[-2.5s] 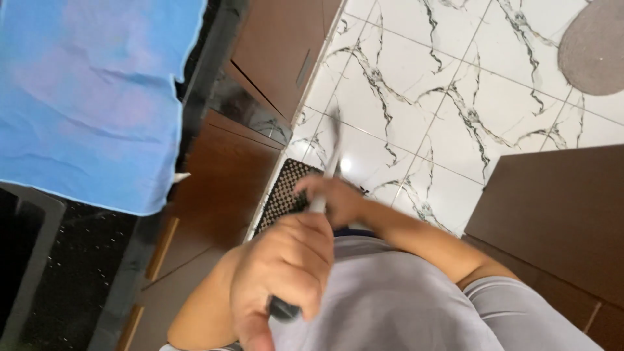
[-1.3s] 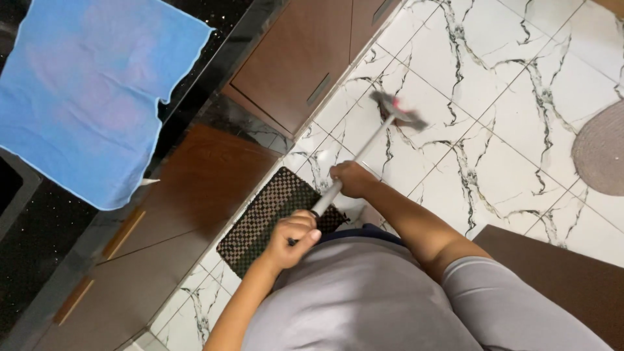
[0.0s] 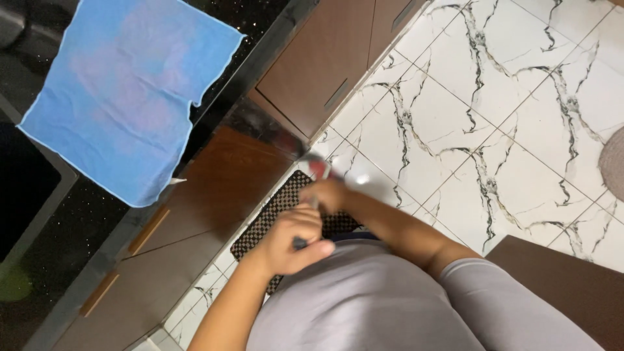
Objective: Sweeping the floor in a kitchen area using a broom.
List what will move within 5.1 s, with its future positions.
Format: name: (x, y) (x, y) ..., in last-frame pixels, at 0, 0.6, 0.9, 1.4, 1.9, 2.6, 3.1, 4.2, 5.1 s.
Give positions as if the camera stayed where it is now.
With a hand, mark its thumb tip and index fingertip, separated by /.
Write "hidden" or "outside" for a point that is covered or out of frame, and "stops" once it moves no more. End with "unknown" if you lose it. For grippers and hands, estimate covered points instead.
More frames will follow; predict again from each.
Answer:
broom with white handle and red-black head: (316, 195) (335, 214) (416, 157) (539, 208) outside outside outside outside outside
left hand: (331, 248)/(299, 250) (346, 274)/(314, 263) (410, 229)/(382, 228) (488, 116)/(463, 157) outside outside outside outside outside
right hand: (310, 209)/(307, 206) (327, 221)/(322, 215) (381, 186)/(383, 179) (466, 198)/(465, 191) (589, 126)/(598, 99) outside outside outside outside

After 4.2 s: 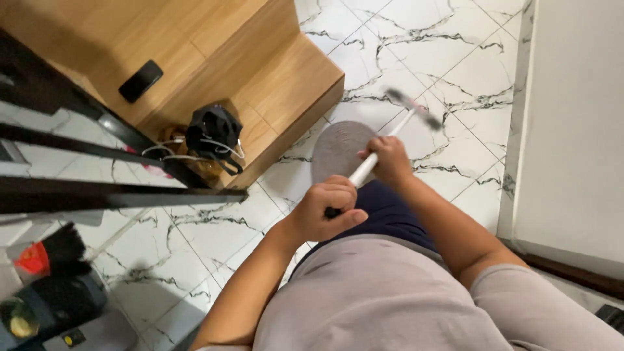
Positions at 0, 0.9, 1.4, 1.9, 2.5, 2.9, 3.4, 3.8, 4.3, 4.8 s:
broom with white handle and red-black head: (382, 146) (422, 72) outside (407, 4) (390, 124) (399, 44) (391, 76) (378, 104) outside (475, 35)
left hand: (365, 217)/(336, 218) outside outside outside (366, 48)/(362, 36) (330, 18)/(348, 1) outside (349, 67)/(353, 48) outside outside
right hand: (361, 151)/(370, 152) (382, 96)/(384, 94) outside (376, 35)/(378, 30) (368, 127)/(370, 129) (375, 61)/(375, 66) (369, 90)/(378, 84) (352, 119)/(365, 117) (406, 0)/outside (435, 62)/(443, 57)

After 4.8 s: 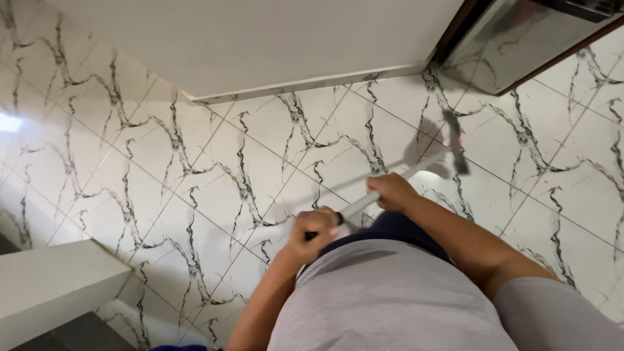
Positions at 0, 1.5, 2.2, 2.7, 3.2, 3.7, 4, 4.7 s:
broom with white handle and red-black head: (395, 181) (455, 42) (485, 34) (471, 88) (465, 19) outside (477, 54) (527, 72)
left hand: (339, 231)/(316, 242) (412, 1)/outside (447, 1)/outside (435, 50)/(415, 39) outside outside (462, 37)/(453, 14) (540, 50)/(524, 28)
right hand: (376, 197)/(370, 192) (409, 87)/(408, 76) (436, 69)/(438, 66) (432, 113)/(432, 107) (401, 64)/(404, 61) (437, 26)/(462, 10) (423, 81)/(430, 77) (456, 89)/(464, 84)

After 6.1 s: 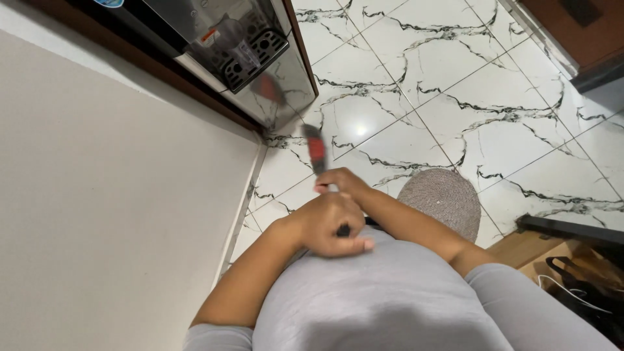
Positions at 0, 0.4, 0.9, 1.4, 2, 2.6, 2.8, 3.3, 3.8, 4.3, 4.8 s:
broom with white handle and red-black head: (326, 177) (356, 132) (359, 81) (294, 23) outside outside outside outside outside outside outside
left hand: (369, 248)/(335, 240) (336, 191)/(311, 200) (324, 109)/(303, 110) (302, 49)/(282, 52) outside outside outside outside outside outside outside
right hand: (317, 189)/(319, 188) (333, 147)/(340, 148) (347, 110)/(348, 108) (300, 64)/(305, 65) (315, 25)/(320, 16) (356, 10)/(359, 11) (350, 21)/(350, 14) outside (430, 12)/(430, 10) (419, 8)/outside outside

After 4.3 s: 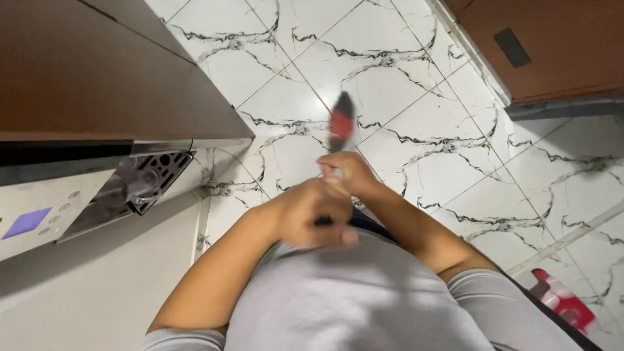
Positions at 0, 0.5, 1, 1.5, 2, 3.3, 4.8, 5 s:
broom with white handle and red-black head: (337, 161) (368, 158) (401, 132) (282, 13) outside outside outside (555, 43)
left hand: (353, 242)/(317, 228) outside/(313, 303) (341, 124)/(318, 149) (306, 71)/(274, 60) outside outside outside outside
right hand: (320, 178)/(319, 160) (317, 174)/(322, 152) (366, 139)/(362, 129) (281, 43)/(277, 47) outside outside (552, 27)/(571, 23) (503, 36)/(508, 42)

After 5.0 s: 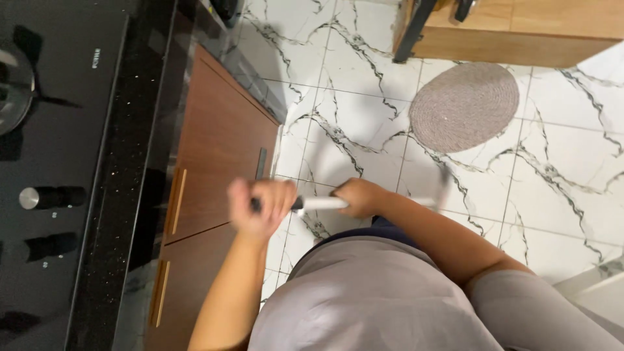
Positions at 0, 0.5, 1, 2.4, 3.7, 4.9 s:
broom with white handle and red-black head: (356, 203) (357, 158) (383, 192) (428, 164) outside outside
left hand: (233, 179)/(262, 217) (376, 231)/(345, 227) (368, 206)/(350, 218) (359, 97)/(361, 137) outside outside
right hand: (338, 214)/(335, 206) (342, 181)/(341, 173) (354, 205)/(350, 194) (399, 169)/(394, 162) (333, 31)/(335, 23) outside

